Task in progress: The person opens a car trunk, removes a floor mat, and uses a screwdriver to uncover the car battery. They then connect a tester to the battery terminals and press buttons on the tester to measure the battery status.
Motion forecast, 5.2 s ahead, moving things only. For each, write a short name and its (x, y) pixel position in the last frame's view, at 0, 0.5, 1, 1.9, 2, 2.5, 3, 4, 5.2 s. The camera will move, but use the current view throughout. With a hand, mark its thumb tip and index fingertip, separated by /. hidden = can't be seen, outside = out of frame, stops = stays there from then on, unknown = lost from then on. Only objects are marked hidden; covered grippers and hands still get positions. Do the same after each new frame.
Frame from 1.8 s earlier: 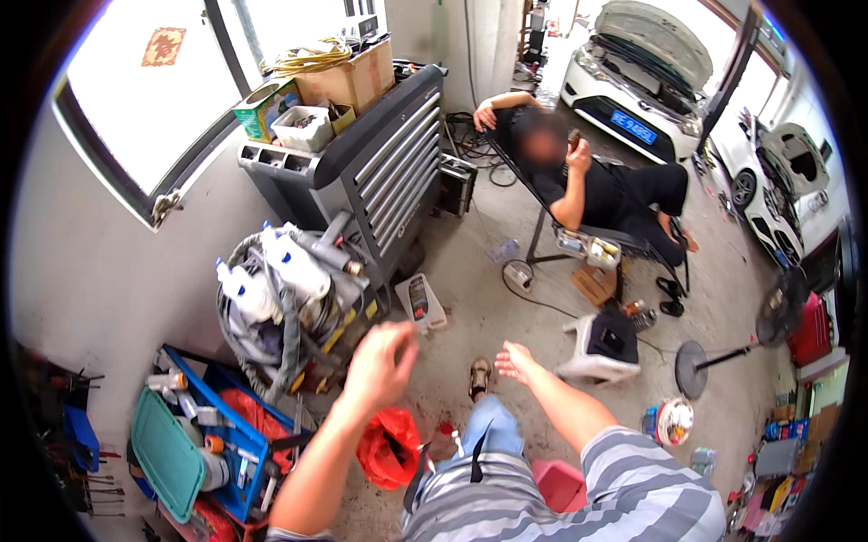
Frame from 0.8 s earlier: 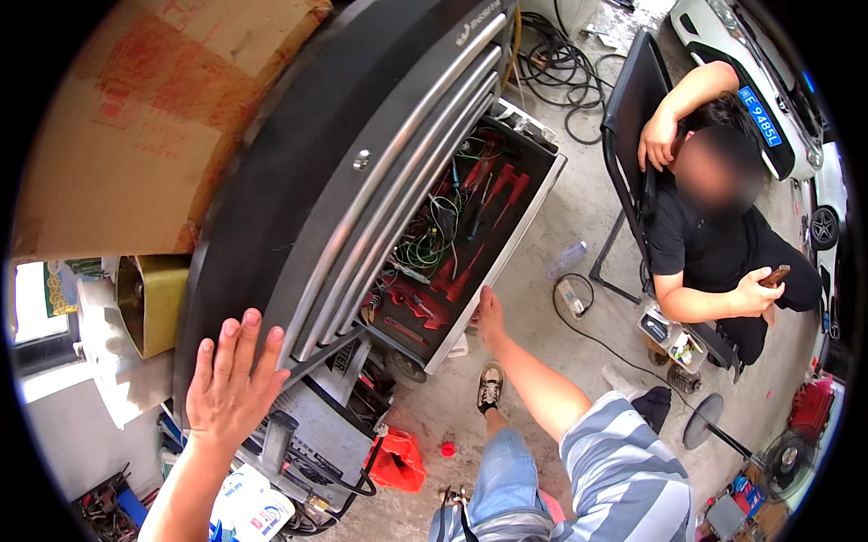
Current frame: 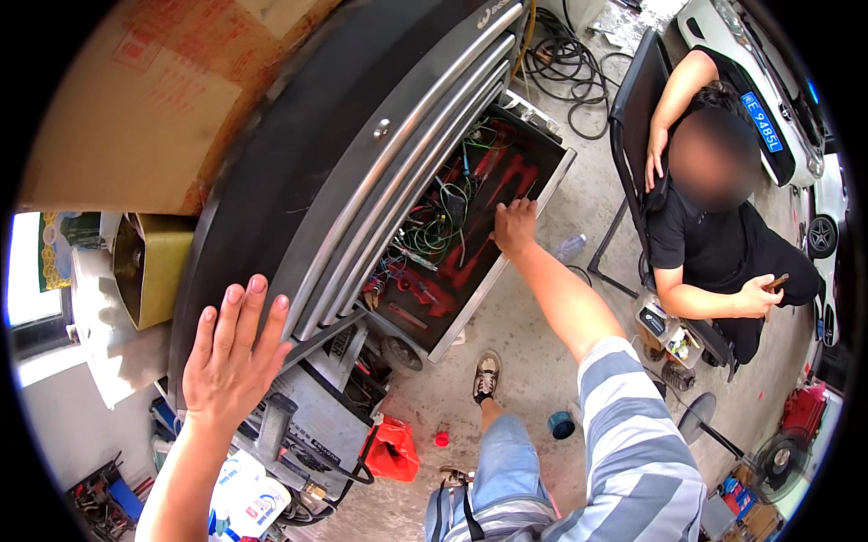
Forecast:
blue and black screwdriver: (467, 163) (465, 157) (492, 216) (525, 224) (525, 224) (525, 224) (554, 240) (477, 531) outside
left hand: (277, 342)/(279, 295) (267, 339)/(265, 292) (263, 339)/(256, 294) (260, 338)/(254, 295) (260, 338)/(253, 294) (254, 336)/(248, 295) (257, 330)/(256, 286) outside/(418, 532) outside
right hand: (500, 223)/(504, 213) (463, 182)/(463, 166) (502, 244)/(501, 238) (449, 307)/(457, 301) (457, 312)/(466, 306) (490, 306)/(494, 298) (549, 238)/(560, 211) (462, 528)/(462, 523) outside

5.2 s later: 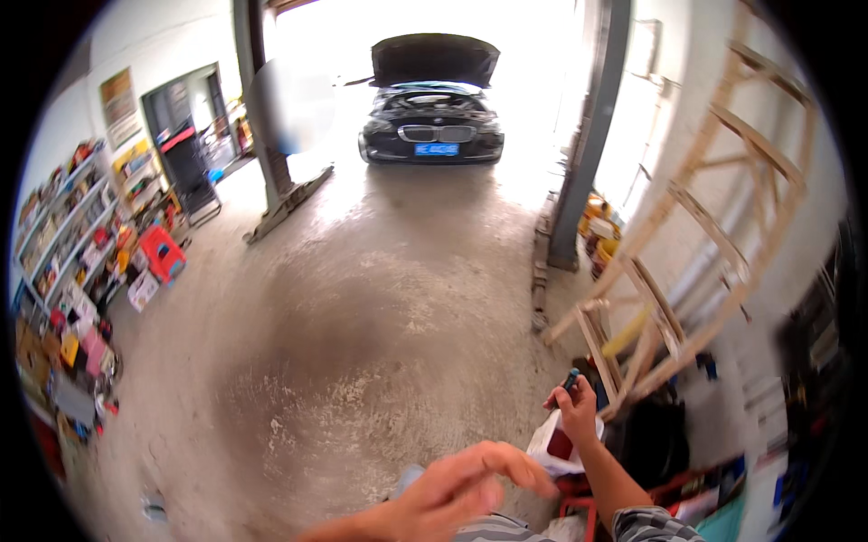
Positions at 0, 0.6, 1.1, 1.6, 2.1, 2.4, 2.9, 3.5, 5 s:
blue and black screwdriver: (570, 383) (553, 264) (544, 224) (546, 185) (547, 162) (560, 132) (555, 122) (551, 113) hidden
left hand: (508, 472)/(533, 488) (439, 107)/(446, 104) (401, 268)/(395, 277) (452, 173)/(451, 176) (472, 161)/(470, 165) (482, 158)/(481, 163) (517, 119)/(515, 122) (503, 129)/(503, 130) (490, 94)/(490, 96)
right hand: (559, 388)/(561, 389) (549, 414)/(552, 415) (538, 221)/(540, 223) (538, 246)/(540, 252) (546, 160)/(548, 165) (556, 130)/(556, 133) (557, 155)/(557, 158) (547, 112)/(548, 113) (514, 103)/(514, 104)

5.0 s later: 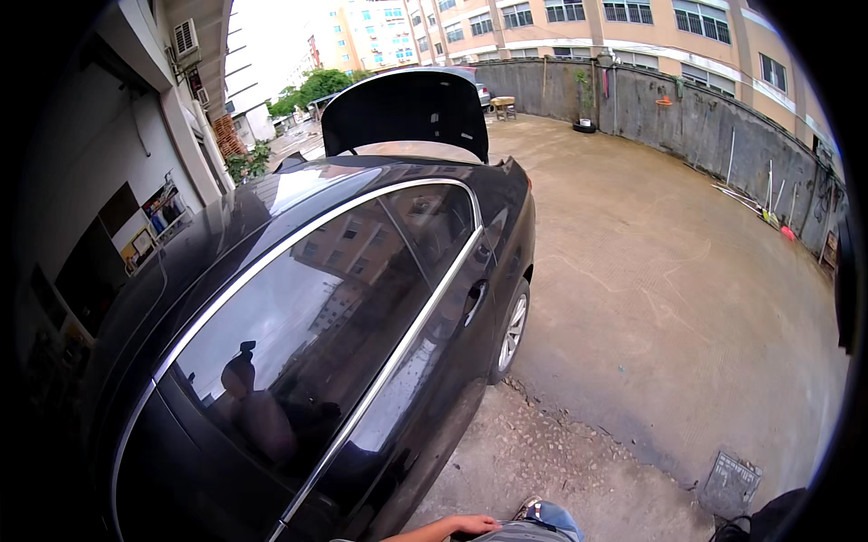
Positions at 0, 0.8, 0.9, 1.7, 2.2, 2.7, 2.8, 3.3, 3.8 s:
blue and black screwdriver: hidden hidden hidden (641, 207) (553, 195) (469, 191) (464, 202) (468, 209) (471, 216)
left hand: (525, 531)/(521, 533) (603, 248)/(602, 251) (596, 224)/(595, 226) (568, 158)/(566, 159) (525, 174)/(523, 177) (494, 208)/(493, 211) (489, 216)/(488, 219) (488, 223)/(482, 226) (485, 217)/(479, 224)
right hand: outside (675, 381)/(675, 387) (679, 362)/(678, 366) (640, 206)/(640, 207) (562, 165)/(564, 167) (470, 189)/(470, 190) (466, 200)/(465, 201) (468, 215)/(469, 219) (470, 213)/(469, 214)

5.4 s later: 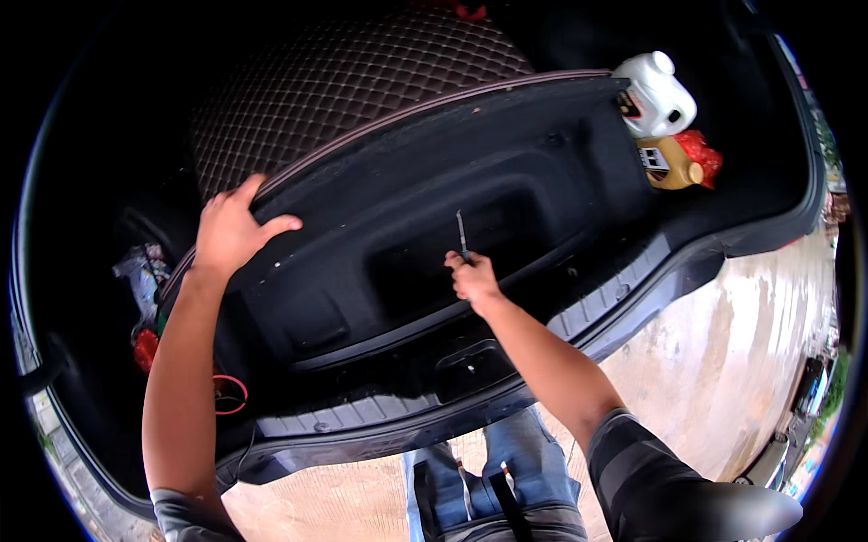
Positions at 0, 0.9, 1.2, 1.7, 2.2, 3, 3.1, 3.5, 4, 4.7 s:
blue and black screwdriver: (464, 247) (426, 223) (433, 219) (423, 189) (416, 180) (412, 199) (414, 204) hidden hidden (704, 166)
brown quilted trunk mat with floor board: (373, 102) (359, 130) (353, 105) (310, 97) (326, 67) (303, 92) (338, 112) (369, 169) (337, 172) (358, 142)
left hand: (299, 224)/(265, 184) (288, 272)/(285, 243) (281, 259)/(271, 232) (129, 152)/(94, 102) unknown
right hand: (451, 255)/(450, 263) (420, 201)/(411, 194) (418, 206)/(410, 196) (402, 186)/(384, 155) (391, 187)/(373, 146) (397, 200)/(380, 148) (397, 205)/(378, 159) (426, 194)/(408, 184) (460, 208)/(436, 196) (687, 165)/(667, 158)

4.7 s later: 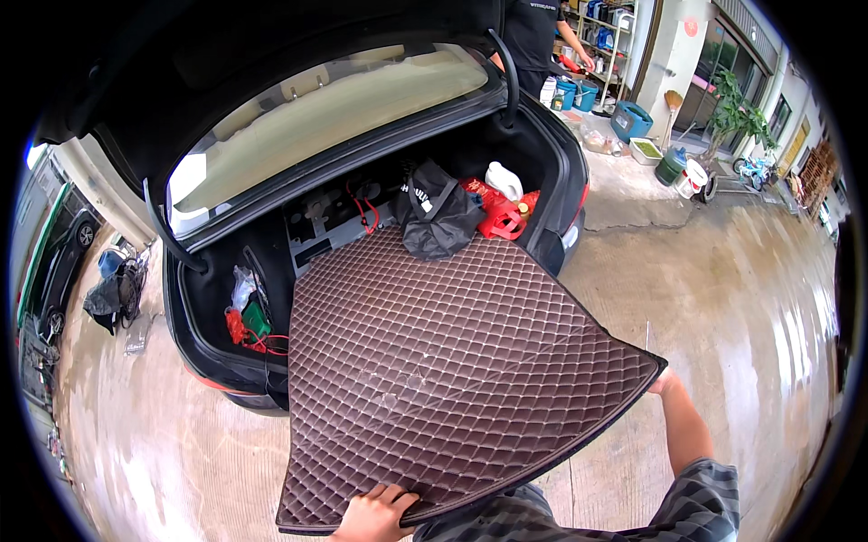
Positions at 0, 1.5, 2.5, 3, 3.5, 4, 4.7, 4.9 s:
blue and black screwdriver: (650, 350) (596, 317) (612, 357) (614, 385) (611, 387) (607, 389) (612, 396) (614, 385)
brown quilted trunk mat with floor board: (441, 373) (428, 325) (429, 351) (412, 352) (411, 350) (420, 349) (408, 344) (411, 346)
left hand: (415, 522)/(414, 500) (303, 435)/(299, 445) (323, 386)/(324, 387) (324, 373)/(325, 370) (328, 368)/(326, 364) (327, 374)/(320, 372) (333, 382)/(327, 386) (323, 381)/(314, 379)
right hand: (637, 354)/(624, 353) (587, 317)/(597, 335) (602, 355)/(605, 369) (604, 383)/(605, 395) (604, 394)/(602, 404) (599, 388)/(603, 397) (605, 395)/(611, 413) (602, 381)/(609, 395)

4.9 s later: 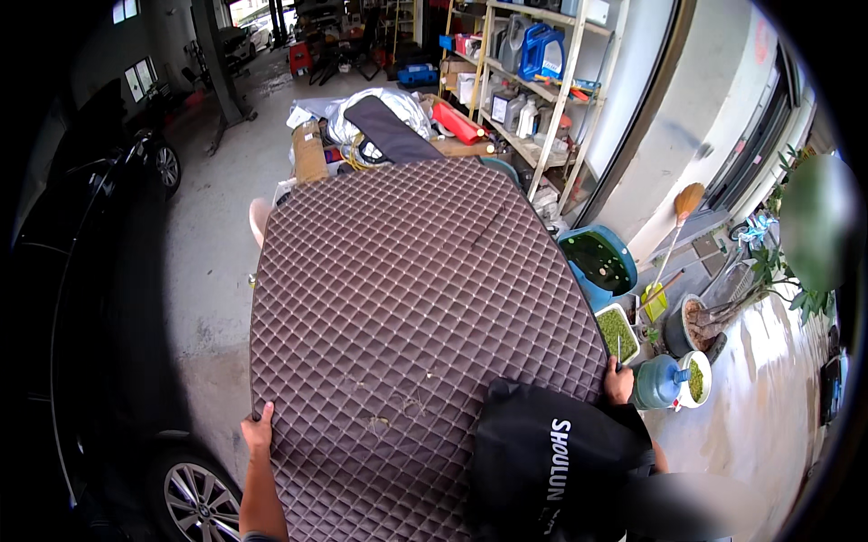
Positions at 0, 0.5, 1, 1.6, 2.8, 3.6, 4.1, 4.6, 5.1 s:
blue and black screwdriver: (618, 359) (610, 368) (651, 372) hidden hidden hidden hidden hidden hidden
brown quilted trunk mat with floor board: (414, 339) (430, 357) (377, 352) (377, 352) (377, 352) hidden hidden hidden hidden
left hand: (267, 405)/(251, 404) (261, 417)/(250, 431) outside unknown
right hand: (609, 356)/(612, 371) (601, 364)/(604, 378) (628, 382)/(629, 385) unknown

